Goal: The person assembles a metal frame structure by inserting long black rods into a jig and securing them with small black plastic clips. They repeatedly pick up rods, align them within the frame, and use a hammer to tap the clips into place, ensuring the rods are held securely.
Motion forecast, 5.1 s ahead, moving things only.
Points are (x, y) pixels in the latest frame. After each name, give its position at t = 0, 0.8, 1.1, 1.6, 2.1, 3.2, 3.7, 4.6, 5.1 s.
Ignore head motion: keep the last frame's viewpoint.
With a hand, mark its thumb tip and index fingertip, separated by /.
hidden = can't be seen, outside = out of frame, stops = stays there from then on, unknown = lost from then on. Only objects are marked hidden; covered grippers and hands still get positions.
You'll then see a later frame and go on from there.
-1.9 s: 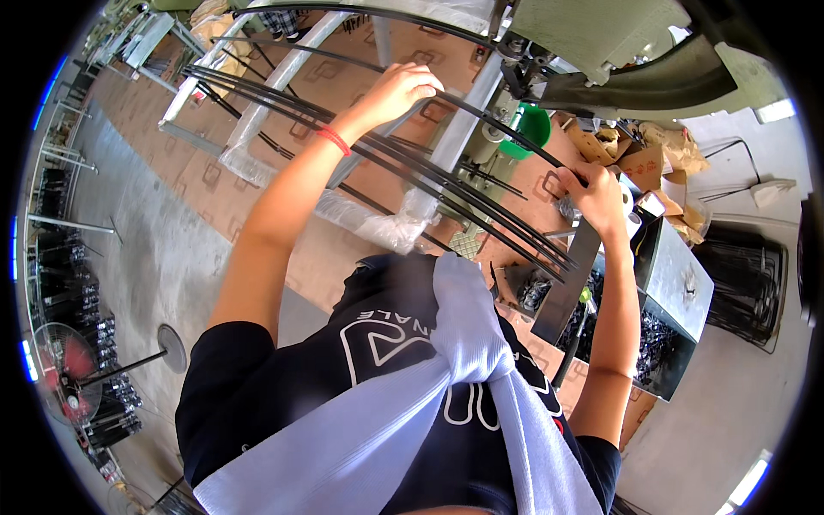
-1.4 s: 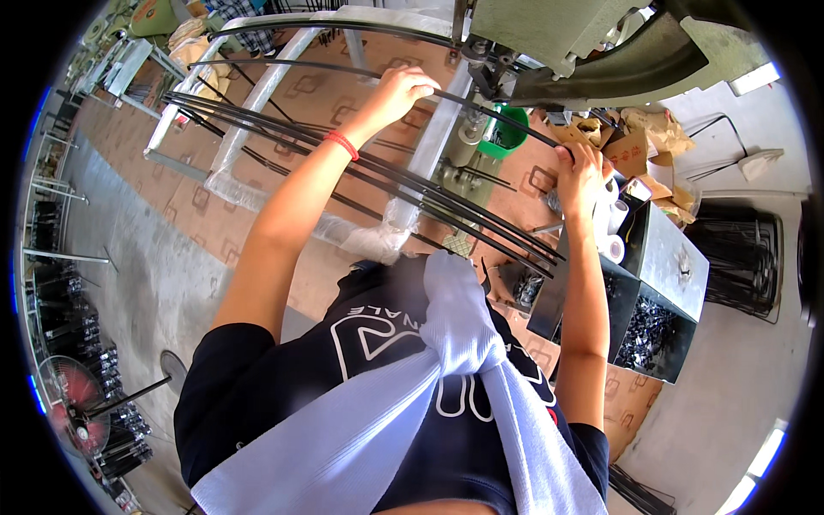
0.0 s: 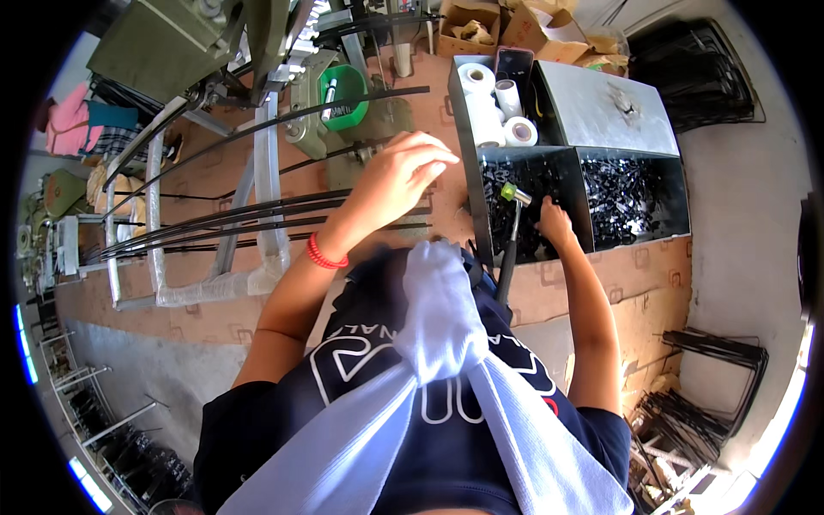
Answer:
hammer with green tip: (511, 245) (511, 245) (511, 245) (511, 245) (511, 245) (511, 245) (533, 237) (505, 169) (525, 164)
small black plastic clip: hidden (533, 186) (510, 159) (449, 110) (452, 109) (443, 86) stops
left hand: (443, 167)/(451, 161) (536, 193)/(547, 170) (500, 156)/(513, 146) (445, 114)/(451, 109) (438, 113)/(447, 108) (434, 94)/(430, 88) stops
right hand: (543, 218)/(545, 207) (543, 174)/(539, 173) (522, 164)/(521, 156) (445, 147)/(459, 110) (447, 120)/(455, 109) (506, 167)/(524, 167) (530, 230)/(521, 230) (506, 172)/(489, 156) (515, 168)/(502, 149)

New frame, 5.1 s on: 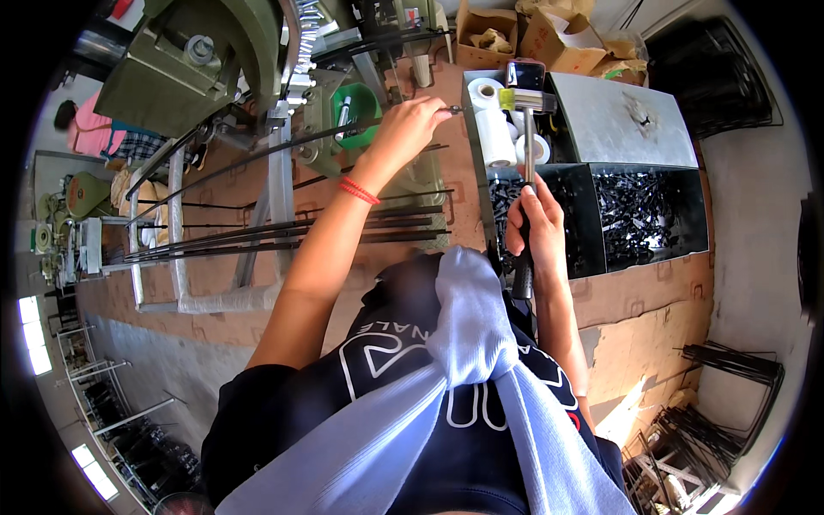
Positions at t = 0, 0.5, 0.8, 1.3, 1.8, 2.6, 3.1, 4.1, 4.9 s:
long black rod: (281, 147) (280, 148) (281, 147) (283, 146) (281, 148) (277, 147) (286, 142) (279, 145) (253, 153)
hammer with green tip: (529, 187) (544, 189) (534, 193) (543, 181) (532, 188) (498, 186) (541, 266) (534, 267) (534, 267)
small black plastic clip: (452, 109) (447, 110) (451, 107) (447, 110) (445, 111) (437, 113) (438, 111) (427, 108) (438, 115)
left hand: (445, 116)/(440, 109) (443, 119)/(434, 105) (447, 116)/(434, 113) (423, 118)/(419, 113) (423, 120)/(420, 117) (422, 120)/(420, 115) (446, 118)/(430, 109) (443, 136)/(424, 100) (317, 235)/(310, 226)
right hand: (519, 191)/(508, 171) (547, 196)/(535, 175) (541, 201)/(528, 179) (533, 190)/(524, 171) (532, 197)/(521, 180) (505, 198)/(493, 179) (542, 275)/(532, 260) (625, 198)/(627, 197) (328, 202)/(315, 205)

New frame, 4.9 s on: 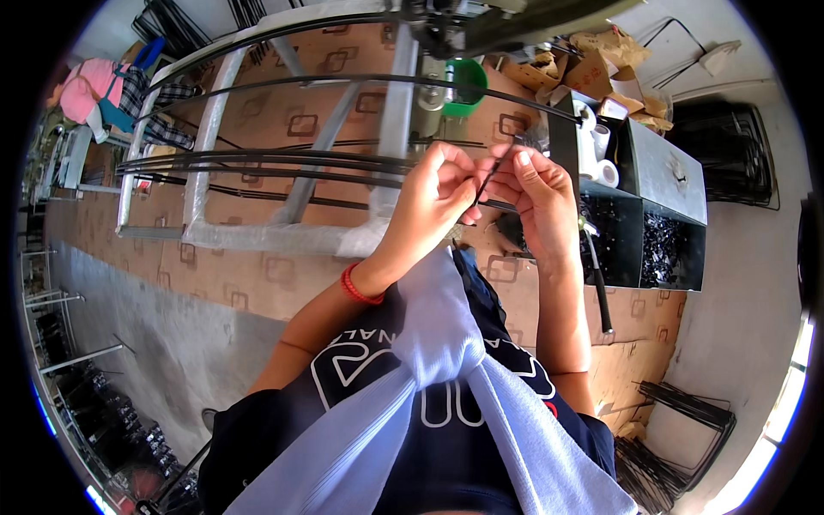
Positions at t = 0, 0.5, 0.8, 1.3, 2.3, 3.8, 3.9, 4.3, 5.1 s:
long black rod: (354, 77) (354, 77) (354, 77) (354, 77) (354, 77) (318, 24) (304, 29) hidden hidden
thin black link piece: (493, 171) (424, 142) (443, 94) (445, 93) (451, 108) hidden hidden hidden hidden
bundle of black rods: (322, 162) (322, 162) (317, 157) (320, 159) (317, 188) (309, 181) stops
left hand: (477, 181)/(470, 170) (418, 170)/(404, 152) (375, 163)/(365, 149) (375, 162)/(367, 150) (362, 188)/(360, 172) (300, 27)/(314, 31) (286, 32)/(297, 39) (311, 72)/(319, 66) (324, 88)/(319, 87)
right hand: (521, 153)/(494, 151) (439, 125)/(417, 135) (445, 87)/(432, 104) (447, 95)/(442, 112) (463, 120)/(449, 126) (544, 49)/(540, 39) (502, 42)/(499, 33) (465, 167)/(459, 167) (487, 103)/(497, 99)

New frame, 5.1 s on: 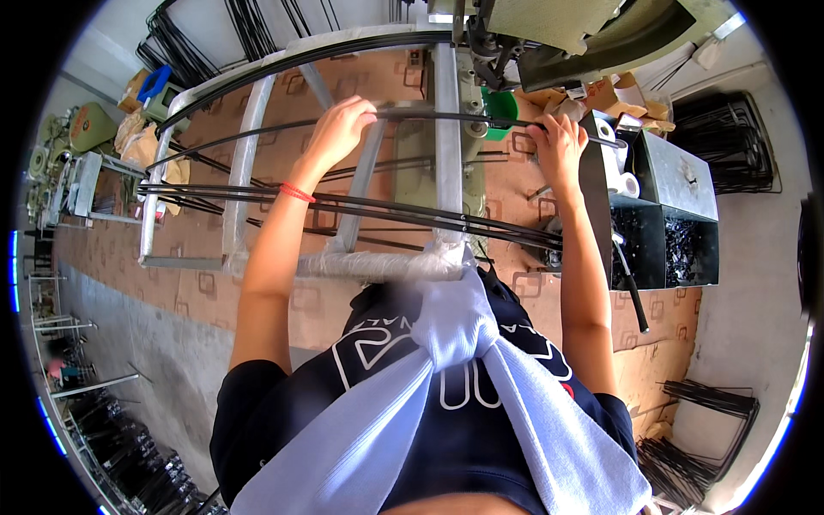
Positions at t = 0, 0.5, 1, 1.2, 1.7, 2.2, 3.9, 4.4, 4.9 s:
long black rod: (399, 115) (398, 98) (397, 98) (396, 98) (394, 97) (378, 94) (394, 93) stops
left hand: (373, 115)/(366, 114) (371, 98)/(368, 96) (371, 98)/(367, 97) (370, 99)/(368, 97) (370, 94)/(370, 91) (378, 91)/(378, 92) (371, 90)/(368, 89) (372, 94)/(369, 93) (373, 96)/(371, 97)
right hand: (528, 129)/(536, 125) (525, 113)/(534, 110) (522, 113)/(530, 108) (524, 113)/(530, 108) (533, 117)/(530, 108) (541, 119)/(543, 115) (532, 111)/(538, 110) (533, 117)/(536, 116) (529, 117)/(534, 115)

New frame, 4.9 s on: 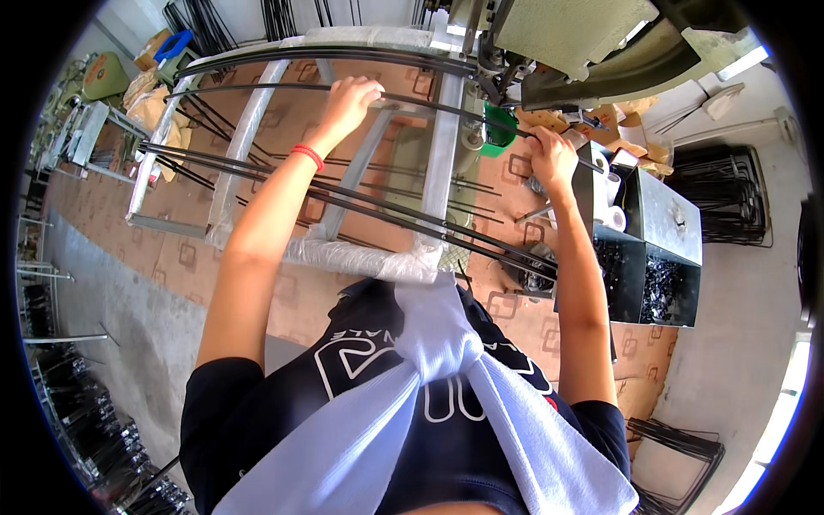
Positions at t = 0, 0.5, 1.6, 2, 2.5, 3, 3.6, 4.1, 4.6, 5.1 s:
long black rod: (399, 98) (391, 105) (488, 119) (488, 119) (488, 119) (488, 119) (483, 120) stops
hammer with green tip: (604, 306) (604, 306) (604, 306) (604, 306) (604, 306) (604, 306) (604, 306) (607, 305) (640, 246) (643, 241)
small black plastic clip: hidden hidden hidden (644, 271) (624, 251) (608, 192) (589, 167) stops
left hand: (380, 92)/(379, 94) (375, 99)/(375, 102) (607, 236)/(609, 237) (637, 271)/(637, 263) (616, 253)/(634, 246) (604, 194)/(603, 183) (582, 168)/(584, 160) (586, 171)/(584, 162) stops
right hand: (527, 137)/(532, 136) (517, 121)/(508, 118) (605, 298)/(606, 291) (641, 274)/(638, 265) (616, 254)/(613, 248) (604, 198)/(602, 194) (591, 172)/(596, 164) (589, 295)/(583, 299) (620, 241)/(612, 222) (618, 234)/(609, 217)

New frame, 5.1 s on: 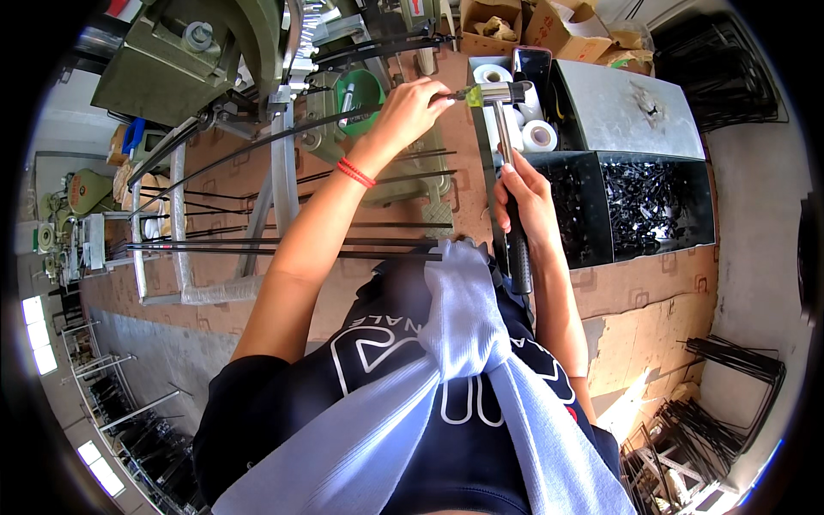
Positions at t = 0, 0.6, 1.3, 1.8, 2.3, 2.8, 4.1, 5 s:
hammer with green tip: (510, 174) (512, 177) (501, 174) (512, 179) (522, 172) (539, 179) (486, 184) (540, 249)
small black plastic clip: (458, 95) (458, 95) (451, 94) (457, 92) (456, 94) (453, 99) (444, 100) (436, 98)
left hand: (451, 101)/(445, 92) (452, 101)/(446, 93) (427, 102)/(422, 100) (455, 100)/(444, 98) (451, 101)/(442, 99) (451, 105)/(442, 99) (429, 101)/(422, 102) (447, 104)/(431, 97)
right hand: (506, 167)/(491, 148) (510, 171)/(499, 150) (512, 168)/(501, 156) (512, 171)/(500, 150) (522, 167)/(510, 152) (544, 181)/(536, 157) (494, 180)/(483, 177) (531, 237)/(522, 235)

